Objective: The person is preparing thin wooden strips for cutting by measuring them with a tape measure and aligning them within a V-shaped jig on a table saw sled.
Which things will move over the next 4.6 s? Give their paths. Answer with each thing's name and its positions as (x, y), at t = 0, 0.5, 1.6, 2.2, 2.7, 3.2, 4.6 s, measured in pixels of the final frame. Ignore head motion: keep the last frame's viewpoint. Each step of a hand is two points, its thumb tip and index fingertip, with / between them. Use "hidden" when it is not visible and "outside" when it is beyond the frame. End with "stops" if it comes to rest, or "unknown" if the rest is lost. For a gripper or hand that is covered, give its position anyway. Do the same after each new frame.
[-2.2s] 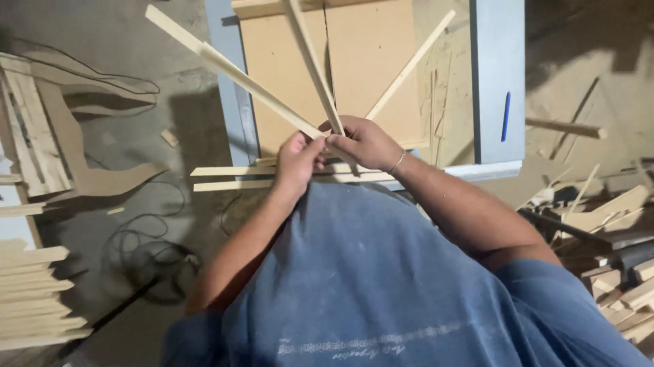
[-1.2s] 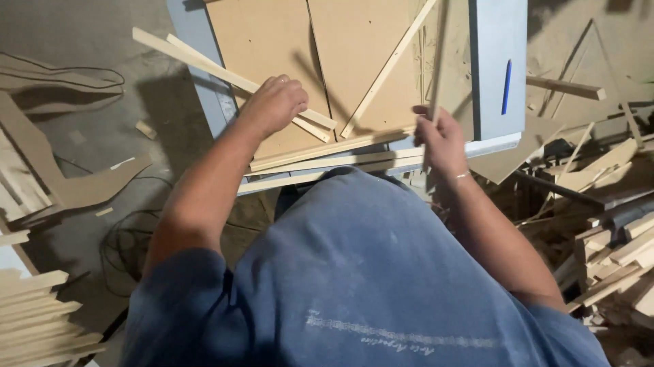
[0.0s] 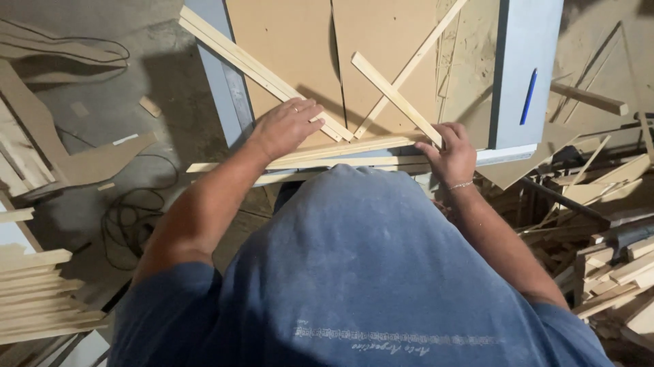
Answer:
wooden saw sled with V-shaped jig: (337, 59) (338, 55) (331, 6) outside (334, 37) (333, 53) (333, 53)
thin wooden strip: (268, 74) (264, 72) (260, 22) (252, 4) (263, 56) (252, 67) (273, 179)
thin wooden strip: (399, 100) (402, 95) (404, 28) (409, 18) (395, 92) (337, 147) (448, 81)
left hand: (312, 133)/(318, 123) (318, 120)/(318, 118) (311, 62)/(308, 53) (305, 51)/(303, 45) (315, 112)/(314, 110) (285, 94)/(281, 101) (337, 186)/(334, 174)
right hand: (415, 143)/(431, 127) (411, 139)/(430, 123) (411, 83)/(433, 69) (410, 72)/(432, 59) (417, 131)/(429, 116) (376, 146)/(372, 131) (469, 95)/(480, 76)

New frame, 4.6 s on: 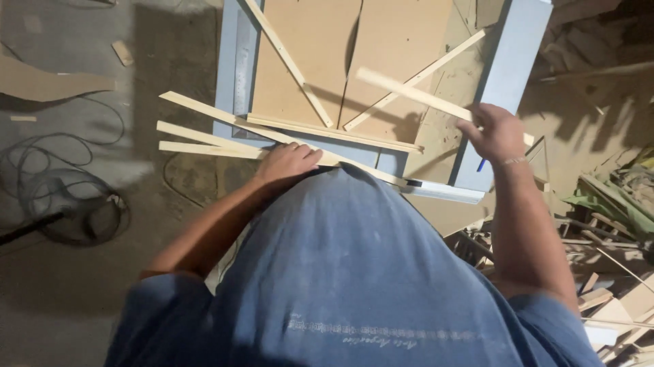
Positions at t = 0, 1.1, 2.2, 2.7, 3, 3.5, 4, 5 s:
wooden saw sled with V-shaped jig: (353, 49) (353, 49) (351, 49) (350, 49) (349, 51) (347, 54) (348, 54) (356, 18)
thin wooden strip: (250, 150) (279, 154) stops
thin wooden strip: (439, 104) (417, 65) (415, 71) (412, 70) (412, 68) (411, 68) (411, 60) (418, 21)
left hand: (319, 167)/(319, 154) (342, 123)/(334, 120) (312, 131)/(301, 119) (306, 131)/(297, 120) (305, 131)/(297, 120) (300, 134)/(295, 122) (302, 133)/(293, 122) (313, 93)/(299, 78)
right hand: (454, 120)/(464, 109) (381, 88)/(387, 95) (384, 91)/(379, 87) (371, 92)/(370, 91) (376, 100)/(368, 90) (370, 103)/(373, 102) (370, 95)/(374, 96) (375, 62)/(377, 50)

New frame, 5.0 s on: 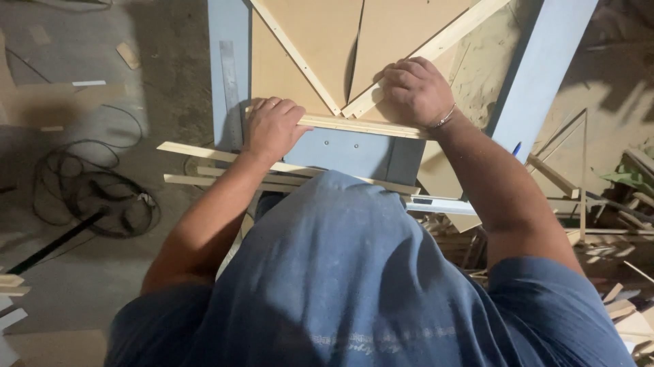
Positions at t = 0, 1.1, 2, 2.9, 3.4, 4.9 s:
wooden saw sled with V-shaped jig: (358, 39) (360, 28) (354, 53) stops
thin wooden strip: (429, 51) (432, 63) (390, 117) (345, 196) (377, 209) (377, 209)
left hand: (312, 131)/(297, 119) (309, 133)/(301, 118) (282, 194)/(278, 194) (267, 216)/(264, 207) (263, 213)/(261, 205) (261, 164)/(253, 152)
right hand: (380, 98)/(381, 89) (388, 96)/(388, 93) (367, 130)/(374, 125) (347, 152)/(350, 148) (336, 153)/(343, 149) (399, 174)/(405, 165)

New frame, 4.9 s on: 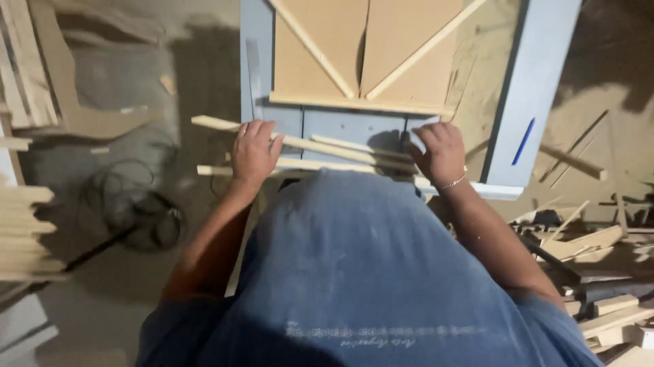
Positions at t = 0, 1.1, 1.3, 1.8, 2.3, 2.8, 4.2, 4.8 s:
long mitered wooden strip: (312, 146) (326, 124) (326, 124) (326, 124) (326, 124) (313, 149) (335, 140) (335, 140)
metal try square: (254, 87) (254, 87) (240, 92) (176, 57) (154, 68) (127, 81) (617, 344) (626, 349)
left hand: (282, 139)/(275, 126) (269, 140)/(237, 129) (248, 127)/(239, 128) (180, 94)/(178, 91) (179, 113)/(177, 112) (126, 121)/(125, 125) (321, 185)/(319, 182) (493, 288)/(465, 269)
right hand: (410, 145)/(415, 133) (363, 190)/(367, 185) (352, 188)/(353, 178) (348, 190)/(351, 176) (335, 185)/(345, 160) (375, 157)/(377, 152) (574, 333)/(571, 346) (599, 341)/(588, 351)

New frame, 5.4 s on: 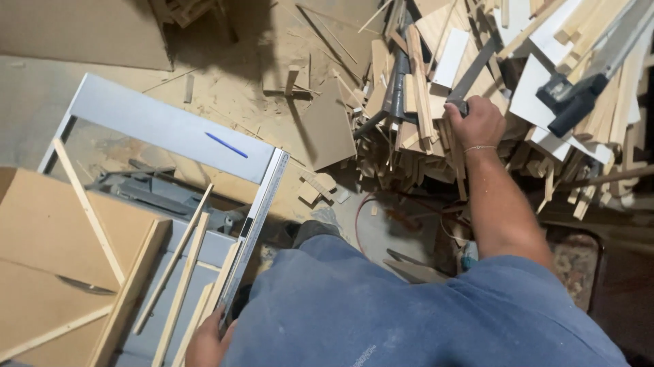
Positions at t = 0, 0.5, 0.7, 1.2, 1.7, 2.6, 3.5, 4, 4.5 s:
thin wooden strip: (193, 326) (193, 326) (193, 326) (186, 350) (168, 355) stops
long thin wooden strip: (209, 311) (209, 311) (209, 311) (208, 337) (195, 363) (192, 319) stops
left hand: (238, 319)/(224, 305) (245, 329)/(241, 321) (218, 347)/(213, 345) (191, 342)/(193, 343) outside outside outside outside outside
right hand: (447, 103)/(469, 117) (459, 97)/(465, 98) (389, 114)/(395, 98) (219, 307)/(201, 308) (216, 305)/(202, 303) (201, 281)/(202, 274) outside unknown

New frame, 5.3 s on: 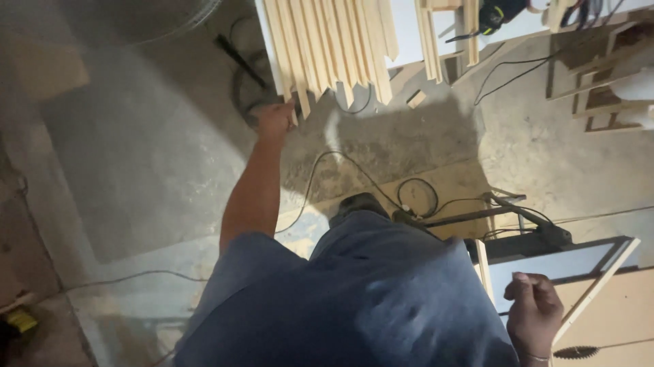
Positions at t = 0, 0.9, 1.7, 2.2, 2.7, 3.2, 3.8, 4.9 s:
pale wooden strip: (279, 56) (560, 172) (495, 241) (280, 82) (269, 51) (260, 29) hidden hidden
left hand: (292, 100)/(290, 117) (432, 188)/(426, 181) (425, 219)/(414, 211) (289, 109)/(284, 112) (284, 82)/(277, 89) (287, 59)/(282, 66) (297, 33)/(278, 17) (291, 35)/(283, 28)
right hand: (524, 276)/(514, 284) (497, 306)/(495, 303) (524, 363)/(513, 353) (494, 293)/(485, 286) (473, 257)/(467, 254) (470, 249)/(463, 249) stops

